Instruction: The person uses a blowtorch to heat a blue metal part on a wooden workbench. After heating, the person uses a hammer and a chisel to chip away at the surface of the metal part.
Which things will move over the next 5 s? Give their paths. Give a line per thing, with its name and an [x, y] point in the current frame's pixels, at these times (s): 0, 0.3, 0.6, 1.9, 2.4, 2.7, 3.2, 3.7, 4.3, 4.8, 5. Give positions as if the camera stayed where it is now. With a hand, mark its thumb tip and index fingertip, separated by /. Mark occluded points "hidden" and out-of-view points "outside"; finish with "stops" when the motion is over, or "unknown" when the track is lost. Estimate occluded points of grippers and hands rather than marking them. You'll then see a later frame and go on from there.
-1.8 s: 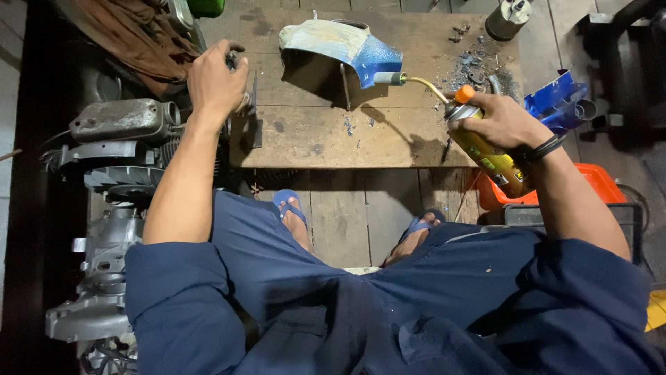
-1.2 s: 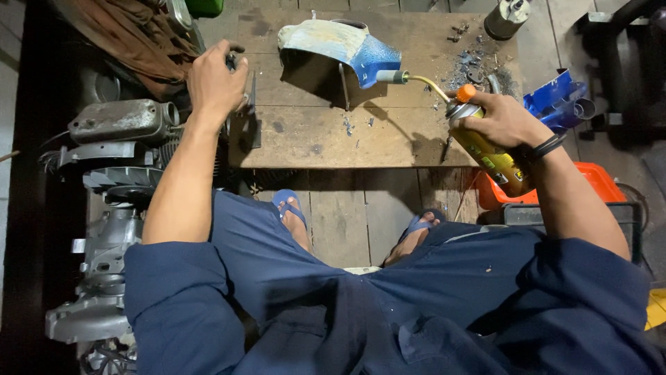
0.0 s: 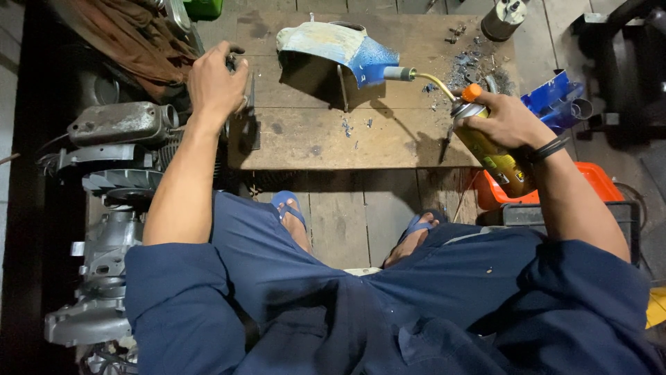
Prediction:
right hand: [465, 118]/[456, 95] [464, 118]/[461, 102] [463, 121]/[457, 95] [475, 117]/[475, 98] [473, 116]/[472, 99] [470, 115]/[470, 102] [461, 117]/[462, 96] [460, 116]/[458, 92] stops

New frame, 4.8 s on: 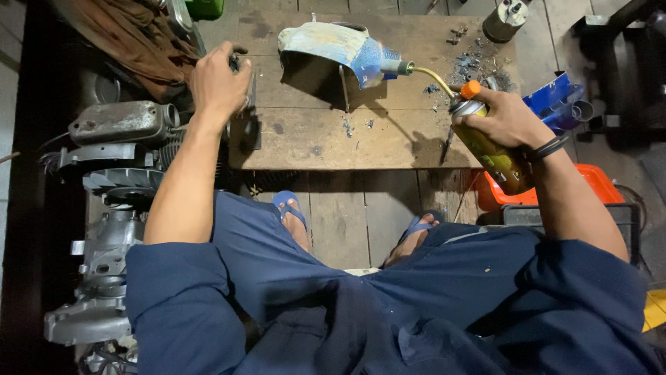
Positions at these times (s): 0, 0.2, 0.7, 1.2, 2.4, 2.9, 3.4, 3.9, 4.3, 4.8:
right hand: [460, 117]/[459, 92] [457, 118]/[458, 92] [461, 117]/[457, 89] [457, 118]/[457, 93] [457, 121]/[446, 89] [458, 124]/[445, 93] [459, 127]/[458, 109] [458, 129]/[453, 109] [455, 131]/[455, 110] [458, 130]/[456, 104]

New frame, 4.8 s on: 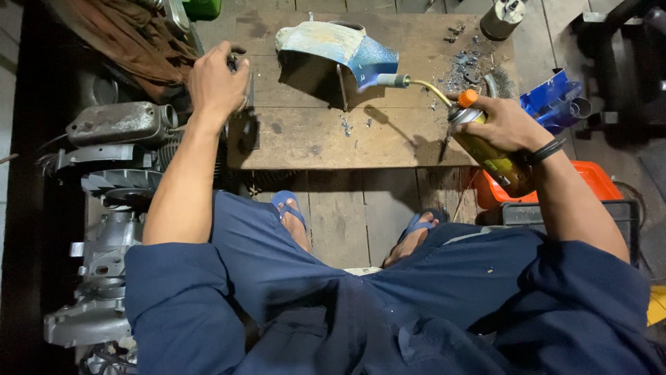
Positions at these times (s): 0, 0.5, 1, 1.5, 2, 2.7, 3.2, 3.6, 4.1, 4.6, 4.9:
yellow gas canister blowtorch: [484, 147] [488, 146] [491, 147] [493, 148] [497, 148] [498, 146] [497, 143] [502, 133] [510, 115] [518, 97] [513, 95]
small blue lighter: [232, 61] [232, 61] [235, 61] [235, 58] [236, 59] [235, 60] [236, 61] [243, 58] [255, 54] stops
left hand: [245, 60]/[243, 55] [246, 61]/[244, 55] [249, 61]/[245, 54] [249, 60]/[245, 50] [249, 61]/[246, 52] [249, 60]/[245, 52] [250, 61]/[246, 55] [257, 58]/[250, 46] [268, 54]/[254, 37] [268, 51]/[258, 37] [266, 50]/[253, 35]
right hand: [457, 128]/[454, 102] [465, 125]/[459, 103] [466, 126]/[461, 103] [468, 126]/[465, 103] [475, 122]/[469, 100] [471, 123]/[468, 99] [474, 117]/[470, 93] [478, 105]/[478, 87] [473, 90]/[484, 65] [486, 77]/[478, 46] [482, 73]/[476, 34]

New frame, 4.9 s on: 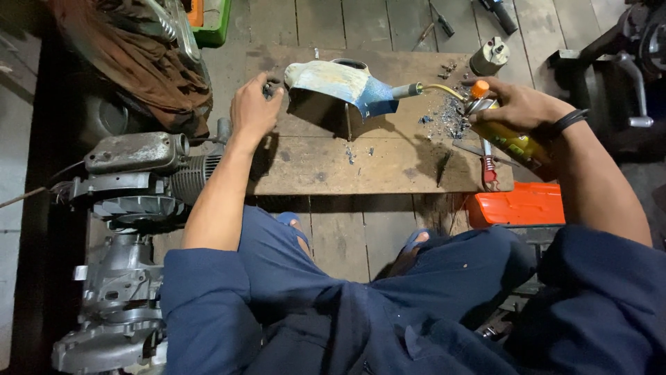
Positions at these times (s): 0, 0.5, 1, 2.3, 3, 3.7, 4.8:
yellow gas canister blowtorch: [504, 134] [500, 133] [497, 138] [492, 146] [487, 148] [489, 148] [495, 144]
right hand: [476, 115]/[470, 80] [470, 115]/[480, 75] [467, 123]/[470, 84] [462, 132]/[462, 89] [452, 136]/[451, 94] [454, 137]/[454, 93] [463, 128]/[468, 90]

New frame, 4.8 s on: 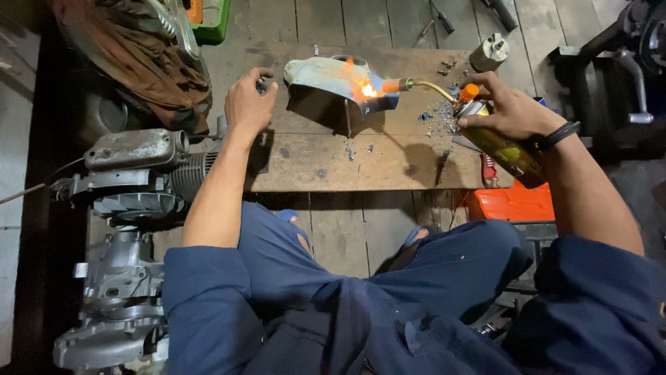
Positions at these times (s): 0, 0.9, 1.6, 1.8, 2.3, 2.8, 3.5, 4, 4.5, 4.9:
yellow gas canister blowtorch: [494, 140] [520, 151] [465, 126] [379, 119] [270, 115] [274, 107] [293, 110] [295, 118] [289, 122] [289, 122]
small blue lighter: [261, 85] [265, 85] [347, 119] hidden hidden hidden hidden hidden hidden hidden
left hand: [272, 83]/[272, 79] [278, 86]/[275, 78] [371, 126]/[362, 101] [379, 146]/[355, 89] [318, 124]/[274, 84] [297, 114]/[264, 87] [292, 118]/[251, 104] [291, 128]/[250, 120] [310, 166]/[305, 154] [317, 164]/[314, 149]
right hand: [462, 124]/[468, 86] [489, 126]/[503, 94] [441, 105]/[470, 58] [372, 94]/[398, 47] [317, 69]/[322, 62] [355, 75]/[362, 48] [493, 104]/[497, 97] [476, 128]/[479, 125] [482, 139]/[480, 146] [482, 140]/[479, 145]

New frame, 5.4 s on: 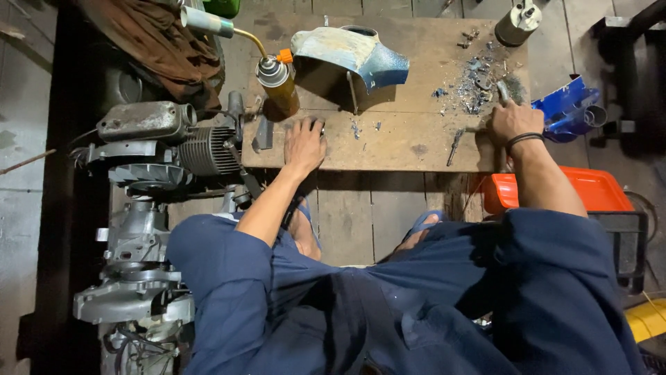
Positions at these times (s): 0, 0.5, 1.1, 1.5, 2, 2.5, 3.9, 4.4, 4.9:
metal pliers: hidden hidden hidden hidden hidden [639, 134] [330, 120] [326, 103] [328, 96]
left hand: [326, 138]/[319, 125] [334, 135]/[332, 126] [364, 129]/[352, 130] [361, 136]/[364, 127] [349, 141]/[348, 130] [393, 147]/[394, 131] [342, 124]/[340, 132] [338, 103]/[331, 111] [339, 101]/[338, 105]
right hand: [502, 110]/[501, 111] [484, 109]/[484, 115] [511, 86]/[511, 82] [554, 115]/[555, 109] [535, 123]/[539, 126] [658, 90]/outside [397, 83]/[409, 81] [388, 104]/[403, 102] [382, 116]/[396, 116]

